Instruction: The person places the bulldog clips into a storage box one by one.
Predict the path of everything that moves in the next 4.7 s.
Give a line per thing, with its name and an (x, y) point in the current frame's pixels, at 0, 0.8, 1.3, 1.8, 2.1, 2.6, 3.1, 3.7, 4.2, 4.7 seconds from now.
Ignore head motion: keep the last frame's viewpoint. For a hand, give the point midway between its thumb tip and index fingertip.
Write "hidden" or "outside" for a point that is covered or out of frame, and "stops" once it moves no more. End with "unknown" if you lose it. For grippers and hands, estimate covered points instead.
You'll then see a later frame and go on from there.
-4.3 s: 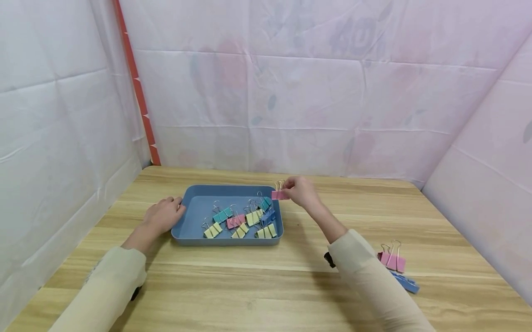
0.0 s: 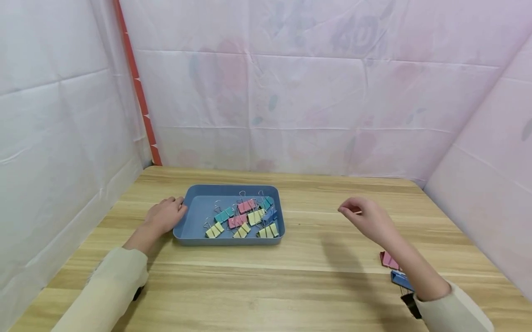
pink binder clip: (389, 261) (389, 261) (392, 260) (389, 258) (389, 256) (389, 252) (380, 243) (369, 238) (358, 235) (345, 231)
right hand: (349, 212) (405, 242) (413, 259) (409, 259) (409, 258) (408, 252) (396, 244) (383, 239) (372, 235) (359, 231)

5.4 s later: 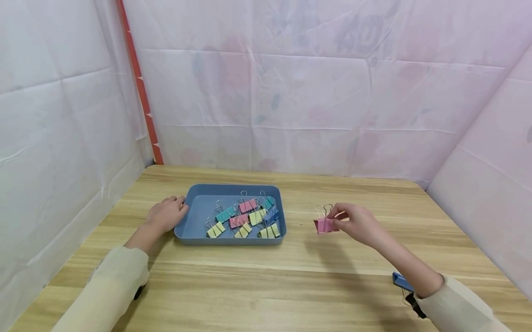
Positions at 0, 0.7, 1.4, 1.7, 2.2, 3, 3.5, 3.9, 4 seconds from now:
pink binder clip: (327, 225) (307, 220) (295, 218) (289, 216) (280, 213) (264, 206) (257, 211) (254, 221) (255, 222)
right hand: (340, 224) (322, 219) (309, 215) (303, 214) (293, 211) (274, 204) (267, 209) (264, 217) (264, 218)

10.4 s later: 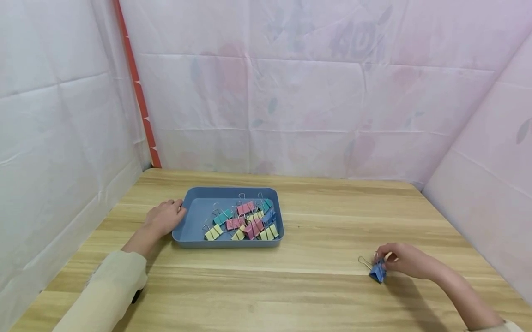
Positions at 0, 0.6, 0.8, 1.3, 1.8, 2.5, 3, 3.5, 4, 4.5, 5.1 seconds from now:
blue binder clip: (378, 272) (378, 271) (378, 271) (377, 268) (374, 262) (362, 249) (357, 242) (349, 236) (334, 228) (318, 217) (296, 206)
right hand: (392, 269) (392, 267) (392, 266) (391, 263) (389, 258) (377, 247) (372, 239) (364, 234) (348, 225) (332, 213) (308, 203)

